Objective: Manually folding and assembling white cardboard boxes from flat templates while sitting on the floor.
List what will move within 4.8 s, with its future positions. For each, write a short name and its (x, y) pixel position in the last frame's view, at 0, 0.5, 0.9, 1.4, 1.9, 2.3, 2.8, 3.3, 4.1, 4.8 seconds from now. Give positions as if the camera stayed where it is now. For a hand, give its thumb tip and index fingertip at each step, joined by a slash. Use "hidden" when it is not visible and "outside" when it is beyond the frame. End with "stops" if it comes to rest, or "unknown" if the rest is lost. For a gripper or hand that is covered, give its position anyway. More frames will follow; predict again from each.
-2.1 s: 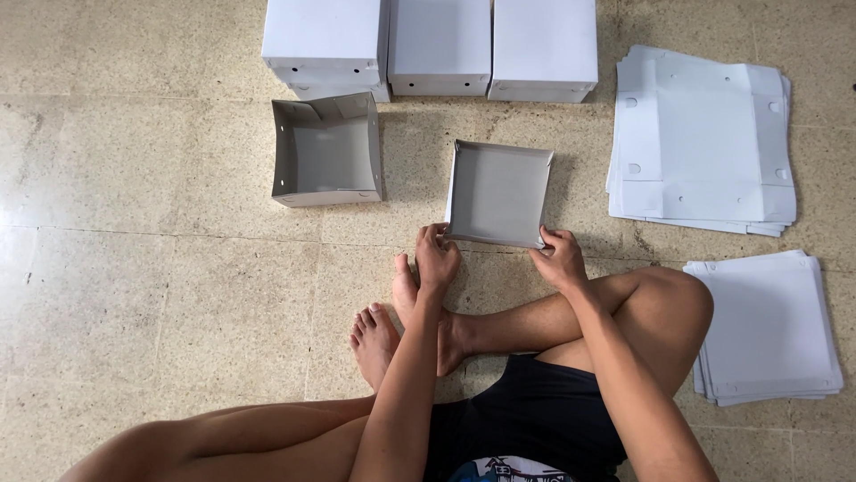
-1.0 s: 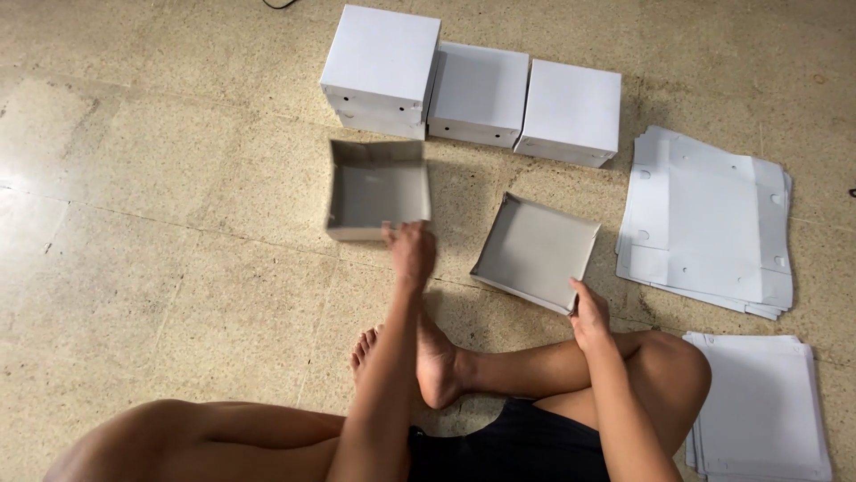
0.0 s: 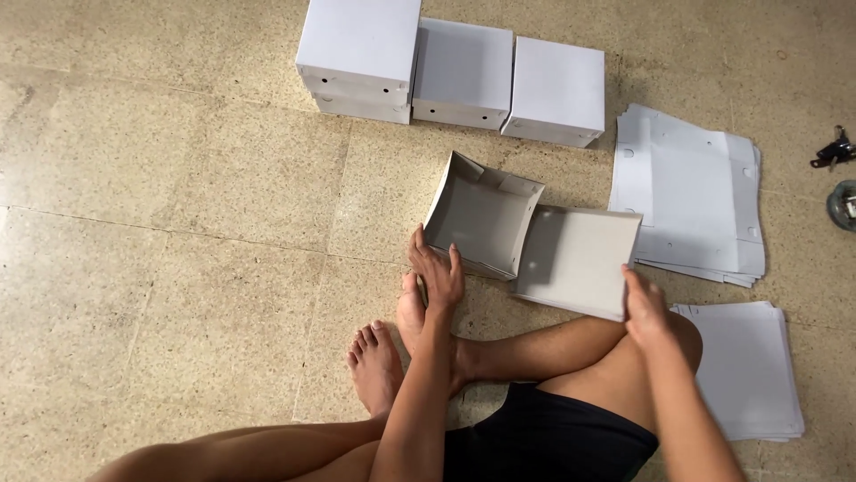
shallow white cardboard box lid: (578, 262) (584, 136) (509, 128) (480, 142) (494, 148) (485, 176) (487, 205) (488, 210) (498, 190) (507, 215)
white cardboard box base with holes: (483, 216) (479, 216) (475, 215) (474, 216) (476, 211) (474, 228) (485, 232) (487, 240) (504, 221) (532, 221)
left hand: (454, 249)/(421, 227) (466, 253)/(421, 227) (474, 256)/(422, 224) (481, 258)/(421, 220) (481, 258)/(423, 219) (478, 260)/(421, 221) (469, 256)/(415, 224) (473, 267)/(446, 220) (524, 248)/(511, 213) (497, 199)/(495, 202)
right hand: (625, 270)/(621, 275) (624, 125)/(627, 110) (538, 118)/(536, 102) (510, 141)/(507, 121) (529, 160)/(527, 137) (508, 209)/(505, 183) (483, 260)/(482, 246) (521, 289)/(550, 263) (530, 250)/(547, 229) (533, 226)/(525, 237)

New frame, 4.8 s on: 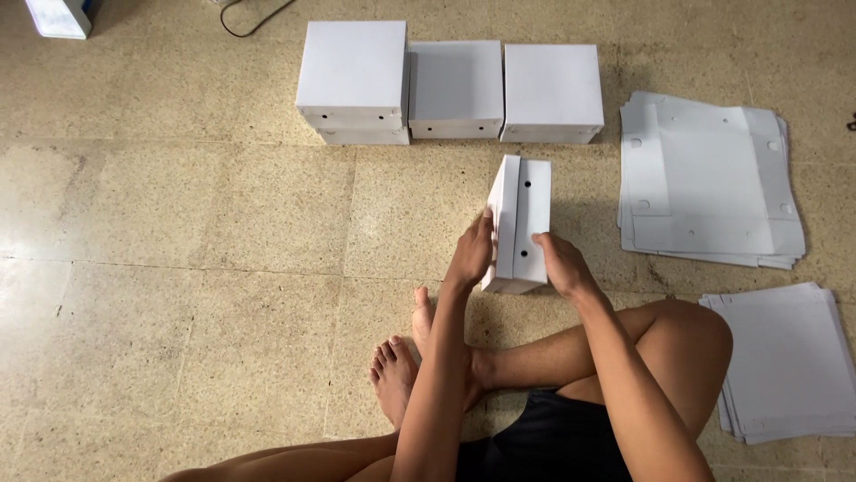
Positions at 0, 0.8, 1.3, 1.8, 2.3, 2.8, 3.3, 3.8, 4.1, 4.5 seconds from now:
shallow white cardboard box lid: (503, 222) (504, 277) (579, 138) (555, 119) (557, 70) (528, 100) (521, 96) (450, 61) (431, 80) (436, 86)
white cardboard box base with holes: (530, 225) (537, 276) (671, 111) (615, 88) (585, 44) (522, 91) (507, 88) (435, 64) (416, 89) (418, 96)
left hand: (487, 210)/(491, 211) (495, 212)/(494, 249) (450, 184)/(456, 108) (446, 180)/(459, 123) (536, 179)/(535, 145) (523, 197)/(527, 172) (508, 250)/(490, 229) (512, 268)/(497, 248) stops
right hand: (531, 231)/(528, 240) (549, 222)/(534, 254) (715, 208)/(654, 150) (675, 209)/(630, 154) (636, 218)/(633, 174) (580, 220)/(578, 177) (592, 183)/(594, 148) (521, 84)/(514, 84) (493, 105)/(503, 84) (466, 133)/(468, 99)

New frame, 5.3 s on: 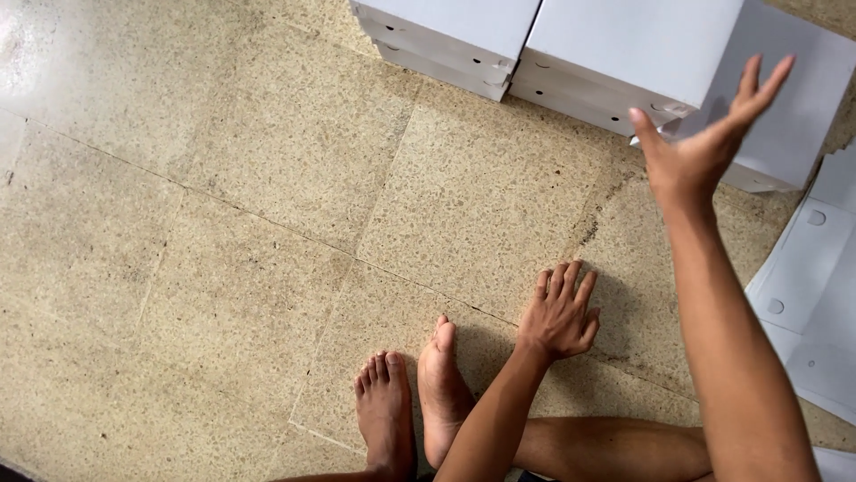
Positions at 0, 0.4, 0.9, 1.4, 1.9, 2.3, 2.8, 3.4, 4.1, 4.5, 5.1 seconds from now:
left hand: (595, 307)/(587, 267) (592, 308)/(584, 268) (592, 307)/(583, 268) (593, 308)/(583, 269) (593, 308)/(583, 268) (592, 308)/(582, 268) (594, 308)/(582, 267) (592, 305)/(580, 265) (591, 306)/(579, 266) (587, 310)/(581, 270) (540, 320)/(551, 286)
right hand: (634, 104)/(776, 71) (640, 143)/(664, 125) (632, 133)/(655, 135) (631, 128)/(646, 138) (633, 142)/(643, 152) (626, 141)/(637, 148) (628, 143)/(655, 136) (683, 157)/(710, 131) (670, 165)/(709, 130) (648, 291)/(672, 262) outside

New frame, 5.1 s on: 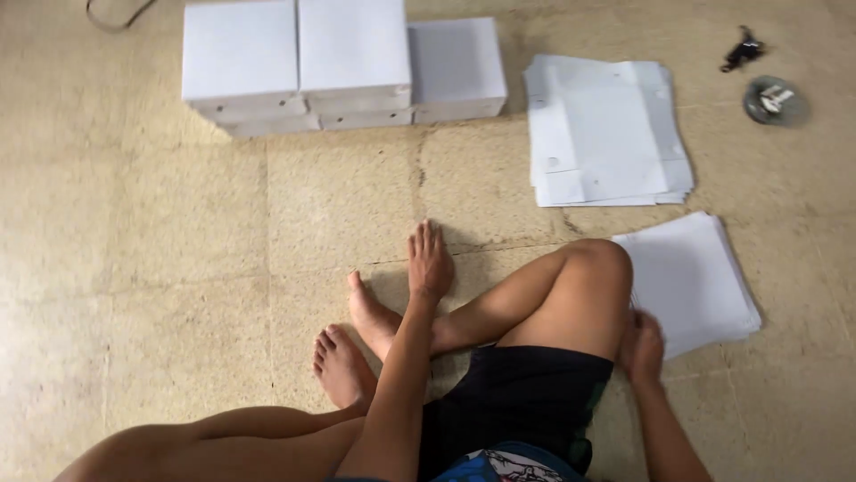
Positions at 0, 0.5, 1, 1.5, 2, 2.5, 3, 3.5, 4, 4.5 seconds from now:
flat white and grey cardboard box template: (606, 130) (606, 130) (606, 130) (589, 109) (630, 111) outside (449, 173) (424, 224) (398, 222) (401, 225)
left hand: (445, 255)/(436, 226) (482, 260)/(494, 238) (571, 202)/(583, 163) (577, 190)/(571, 165) (624, 146)/(613, 140) (641, 1)/(639, 2) (358, 248)/(367, 245) (377, 253)/(352, 235) (385, 252)/(362, 237) (405, 260)/(414, 226)
right hand: (630, 318)/(633, 309) (635, 350)/(646, 352) (638, 360)/(650, 364) (638, 363)/(647, 367) (640, 365)/(650, 368) (643, 361)/(652, 364) (641, 353)/(650, 356) (648, 364)/(654, 366) (468, 253)/(493, 221) (460, 258)/(466, 232)

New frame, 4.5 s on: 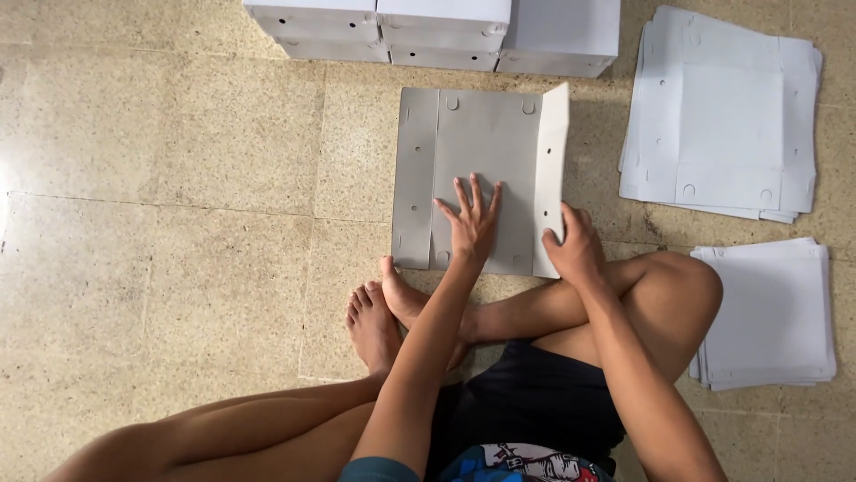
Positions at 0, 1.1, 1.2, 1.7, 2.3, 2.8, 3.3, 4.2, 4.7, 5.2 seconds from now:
left hand: (479, 221)/(498, 186) (436, 193)/(434, 168) (464, 184)/(460, 172) (453, 157)/(457, 157) (455, 155)/(457, 112) (460, 157)/(463, 114) (449, 277)/(461, 254) (414, 278)/(433, 229) (423, 227)/(422, 201) (440, 250)/(432, 225)
right hand: (547, 235)/(559, 207) (517, 236)/(513, 202) (517, 229)/(511, 200) (516, 163)/(512, 158) (501, 161)/(505, 119) (500, 158)/(513, 119) (514, 289)/(508, 257) (559, 286)/(559, 229) (565, 238)/(572, 210) (557, 242)/(549, 226)

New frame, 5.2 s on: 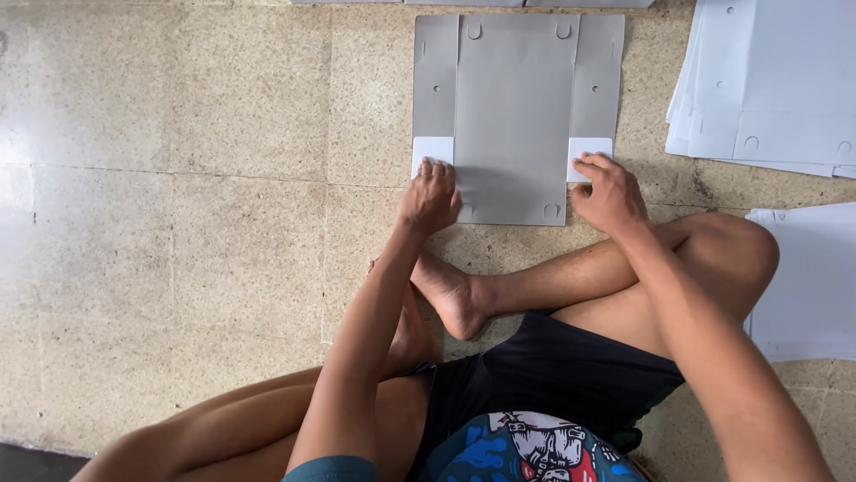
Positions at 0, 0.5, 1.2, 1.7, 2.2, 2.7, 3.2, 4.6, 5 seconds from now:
flat white and grey cardboard box template: (515, 118) (510, 123) (511, 106) (512, 103) (513, 94) (511, 97) (505, 98) stops
left hand: (452, 198)/(443, 170) (472, 228)/(444, 172) (461, 172)/(466, 150) (468, 187)/(474, 158) (484, 140)/(483, 155) (482, 147)/(485, 156) (483, 139)/(491, 150) (422, 135)/(432, 153) (416, 138)/(435, 155)
right hand: (580, 185)/(572, 167) (546, 234)/(570, 170) (547, 173)/(569, 151) (542, 176)/(560, 185) (509, 147)/(517, 154) (503, 138)/(522, 140) (532, 140)/(558, 150) (601, 159)/(603, 172) (493, 150)/(487, 159)

